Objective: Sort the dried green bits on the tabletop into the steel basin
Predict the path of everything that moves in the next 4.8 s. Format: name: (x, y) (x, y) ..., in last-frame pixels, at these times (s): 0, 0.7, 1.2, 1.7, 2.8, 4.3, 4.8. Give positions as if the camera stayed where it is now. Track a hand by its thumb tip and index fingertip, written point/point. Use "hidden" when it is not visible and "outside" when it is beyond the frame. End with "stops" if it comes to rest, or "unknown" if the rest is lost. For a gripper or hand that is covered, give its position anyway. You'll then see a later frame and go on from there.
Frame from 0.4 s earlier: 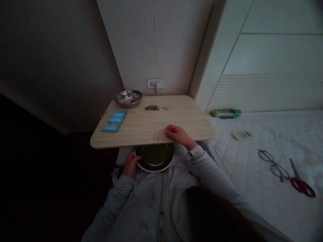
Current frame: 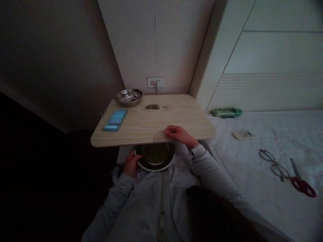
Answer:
clear plastic protractor: (160, 136) (164, 125) (160, 125) (162, 128) (159, 127) (153, 129) (152, 132)
right hand: (166, 133)/(166, 134) (170, 123)/(169, 124) (165, 124)/(165, 125) (168, 126)/(167, 128) (164, 125)/(164, 126) (159, 128)/(158, 128) (158, 131)/(157, 132)

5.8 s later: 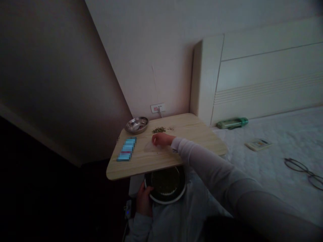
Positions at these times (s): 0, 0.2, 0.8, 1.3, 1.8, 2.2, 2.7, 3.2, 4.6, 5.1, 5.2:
clear plastic protractor: (150, 147) (149, 148) (148, 161) (160, 151) (174, 138) (175, 147) (177, 141) (175, 133) (160, 127) (156, 129) (156, 130)
right hand: (155, 144)/(153, 144) (155, 145)/(154, 146) (153, 158)/(153, 156) (165, 150)/(166, 149) (178, 137)/(180, 137) (181, 146)/(181, 145) (185, 143)/(184, 143) (181, 134)/(181, 134) (165, 125)/(164, 125) (158, 125)/(157, 125) (158, 126)/(157, 125)

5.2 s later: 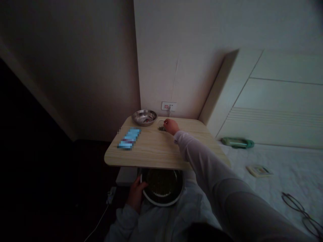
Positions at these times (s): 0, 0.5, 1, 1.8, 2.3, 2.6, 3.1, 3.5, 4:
clear plastic protractor: (161, 127) (158, 126) (158, 129) (159, 130) (156, 131) (155, 134) (156, 138) (158, 141) (161, 146)
right hand: (165, 123)/(164, 123) (162, 125)/(161, 125) (162, 128)/(162, 128) (163, 130)/(162, 129) (160, 131)/(158, 130) (160, 134)/(158, 133) (163, 139)/(160, 138) (167, 143)/(162, 142) (170, 149)/(167, 148)

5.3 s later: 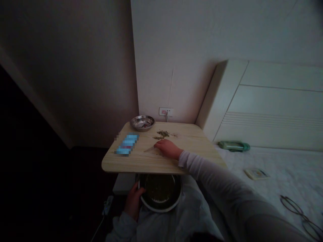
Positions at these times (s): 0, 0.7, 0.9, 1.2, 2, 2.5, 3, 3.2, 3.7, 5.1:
clear plastic protractor: (150, 149) (163, 153) (163, 147) (169, 143) (165, 147) (163, 151) (161, 155) (159, 154) (154, 163) (161, 148)
right hand: (160, 149)/(155, 148) (171, 152)/(167, 151) (171, 145)/(168, 144) (175, 143)/(173, 142) (170, 148)/(170, 146) (169, 152)/(168, 150) (168, 154)/(167, 154) (165, 156)/(165, 155) (161, 165)/(159, 162) (166, 146)/(164, 147)

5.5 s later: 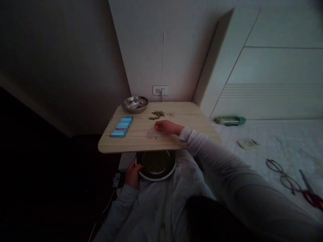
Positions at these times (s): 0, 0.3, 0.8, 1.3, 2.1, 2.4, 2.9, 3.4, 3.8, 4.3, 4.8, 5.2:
clear plastic protractor: (152, 133) (152, 136) (163, 134) (165, 144) (162, 132) (162, 131) (161, 140) (160, 143) (160, 137) (153, 140) (153, 145) (155, 140)
right hand: (157, 129)/(156, 130) (157, 132)/(156, 132) (169, 132)/(169, 134) (171, 143)/(170, 144) (168, 129)/(165, 127) (167, 130)/(164, 127) (167, 136)/(164, 135) (166, 140)/(163, 139) (165, 135)/(162, 133) (159, 136)/(156, 134) (158, 141)/(154, 140) (160, 136)/(156, 135)

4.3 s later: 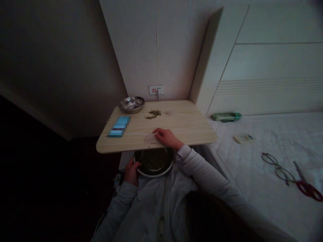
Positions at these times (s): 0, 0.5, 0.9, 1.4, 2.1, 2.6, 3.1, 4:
clear plastic protractor: (150, 138) (150, 144) (152, 138) (157, 117) (153, 118) (152, 116) (151, 118) (149, 120)
right hand: (156, 135)/(153, 133) (155, 140)/(151, 139) (157, 135)/(153, 134) (163, 118)/(159, 114) (157, 119)/(154, 118) (156, 116)/(155, 117) (155, 119)/(154, 119) (155, 120)/(153, 120)

